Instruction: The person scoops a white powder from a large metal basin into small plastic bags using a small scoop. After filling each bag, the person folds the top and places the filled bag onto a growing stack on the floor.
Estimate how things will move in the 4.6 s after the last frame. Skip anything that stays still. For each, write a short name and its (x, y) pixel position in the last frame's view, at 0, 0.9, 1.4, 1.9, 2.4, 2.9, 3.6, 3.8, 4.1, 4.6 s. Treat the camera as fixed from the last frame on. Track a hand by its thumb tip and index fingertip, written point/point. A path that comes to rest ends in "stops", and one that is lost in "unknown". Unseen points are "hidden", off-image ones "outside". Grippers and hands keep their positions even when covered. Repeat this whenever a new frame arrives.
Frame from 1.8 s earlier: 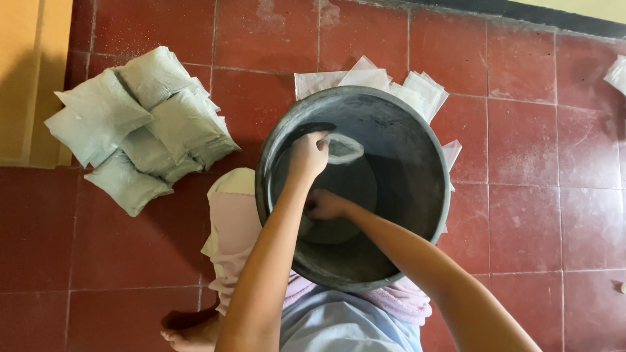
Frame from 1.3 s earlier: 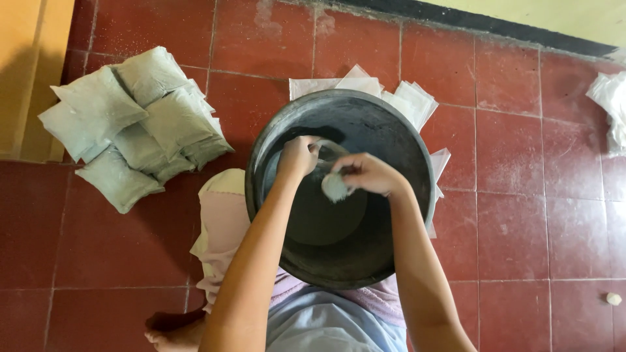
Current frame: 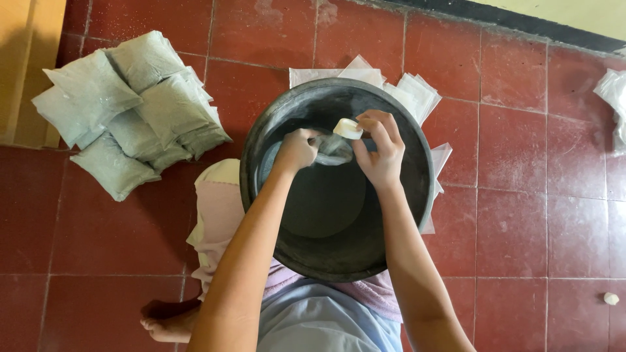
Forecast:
small white scoop: (347, 129) hidden hidden (307, 206) (337, 162) (343, 134) (342, 130) (341, 134) (348, 132) (353, 121)
right hand: (356, 126)/(359, 126) (344, 165)/(347, 170) (306, 196)/(306, 194) (307, 198)/(302, 199) (346, 159)/(336, 150) (353, 139)/(349, 124) (348, 130)/(352, 128) (349, 127)/(354, 129) (344, 136)/(357, 126) (356, 126)/(368, 112)

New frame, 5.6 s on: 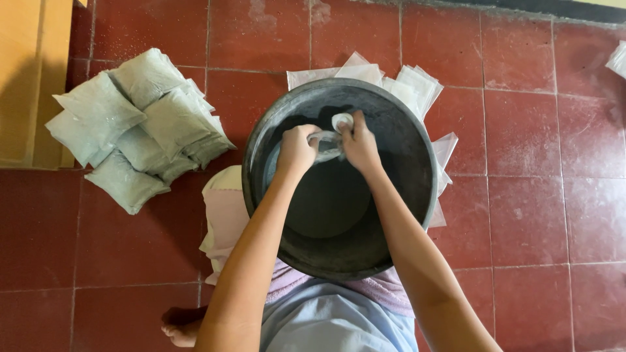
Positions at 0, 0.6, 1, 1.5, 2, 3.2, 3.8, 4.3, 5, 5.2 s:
small white scoop: (342, 122) (352, 126) (340, 149) (326, 180) (310, 212) (330, 134) (340, 138) (330, 169) (316, 215) (333, 200)
left hand: (317, 140)/(322, 132) (314, 132)/(319, 122) (312, 129)/(317, 121) (312, 129)/(318, 119) (318, 132)/(325, 125) (319, 137)/(322, 129) (313, 134)/(316, 128) (313, 136)/(318, 128) (319, 141)/(323, 136) (319, 142)/(325, 138)
right hand: (341, 125)/(345, 123) (354, 130)/(359, 124) (340, 149)/(341, 152) (315, 193)/(312, 191) (313, 207)/(306, 202) (344, 138)/(334, 128) (346, 140)/(347, 134) (321, 185)/(322, 187) (318, 210)/(311, 206) (335, 193)/(327, 187)

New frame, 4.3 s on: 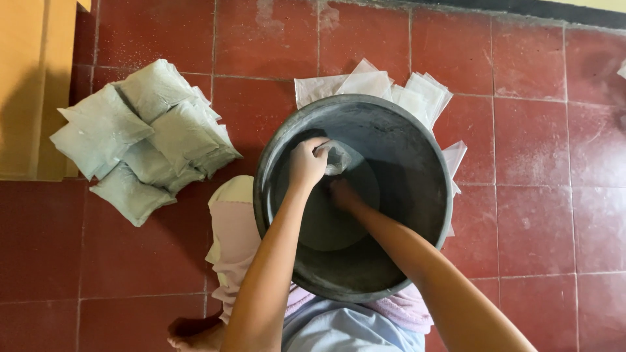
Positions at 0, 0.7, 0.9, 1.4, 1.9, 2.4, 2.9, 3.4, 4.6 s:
small white scoop: (340, 180) (325, 228) (344, 215) (344, 162) (338, 156) (352, 142) hidden hidden (343, 159)
small clear plastic bag: (335, 158) (338, 166) (338, 167) (332, 171) (333, 169) (333, 164) (333, 167) stops
left hand: (325, 149)/(329, 141) (330, 154)/(334, 149) stops
right hand: (329, 194)/(330, 196) (327, 224)/(320, 219) (347, 208)/(338, 201) (354, 156)/(346, 145) (347, 162)/(343, 150) (361, 145)/(361, 142) (340, 184)/(338, 179) (316, 215)/(308, 210) (353, 155)/(347, 143)

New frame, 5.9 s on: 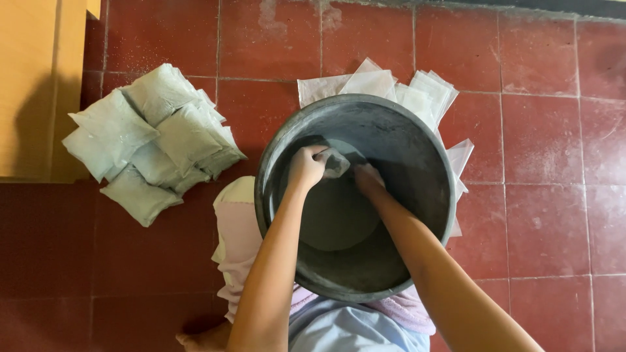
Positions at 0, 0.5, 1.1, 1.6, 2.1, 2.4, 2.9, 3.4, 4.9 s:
small white scoop: hidden hidden (331, 207) (343, 156) (337, 148) (334, 151) (354, 146) (364, 151) (333, 224)
small clear plastic bag: (334, 163) (335, 163) (337, 161) (334, 167) (335, 164) (334, 165) (334, 159) (340, 161) (350, 172)
left hand: (324, 154)/(329, 150) (327, 154)/(330, 150) (329, 153)/(334, 149) (326, 156)/(327, 149) (326, 154)/(328, 148) (323, 151)/(327, 147) (327, 154)/(329, 147) (328, 154)/(328, 150) (340, 176)/(348, 165)
right hand: (358, 175)/(356, 178) (325, 210)/(317, 204) (336, 197)/(325, 191) (353, 149)/(345, 141) (348, 153)/(340, 139) (347, 156)/(342, 146) (355, 147)/(362, 144) (373, 148)/(375, 144) (337, 216)/(327, 209)

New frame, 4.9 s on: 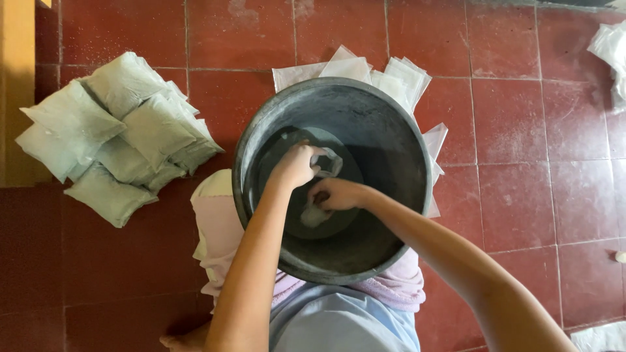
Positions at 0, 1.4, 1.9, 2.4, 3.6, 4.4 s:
small white scoop: (313, 215) (341, 134) hidden hidden (329, 151) (342, 146)
right hand: (317, 207)/(306, 201) (351, 139)/(346, 127) (334, 178)/(332, 173) (309, 215)/(303, 211) (337, 147)/(330, 135) (346, 147)/(350, 148)

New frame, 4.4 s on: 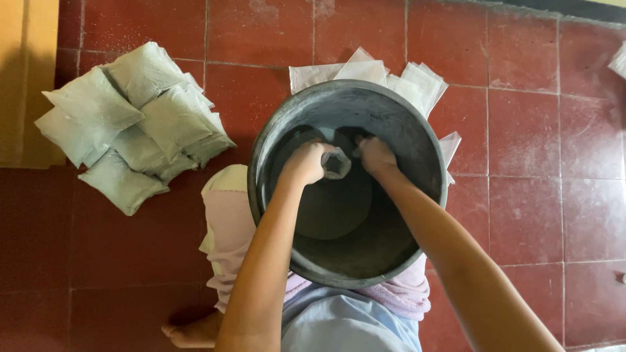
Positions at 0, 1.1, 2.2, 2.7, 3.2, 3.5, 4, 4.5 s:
small white scoop: (357, 150) (311, 229) (345, 150) (342, 147) hidden hidden hidden (329, 203)
right hand: (361, 150)/(364, 151) (317, 220)/(309, 217) (354, 152)/(352, 138) (353, 151)/(352, 148) (356, 165)/(354, 170) (345, 192)/(344, 191) (320, 212)/(312, 206) (336, 193)/(324, 186)

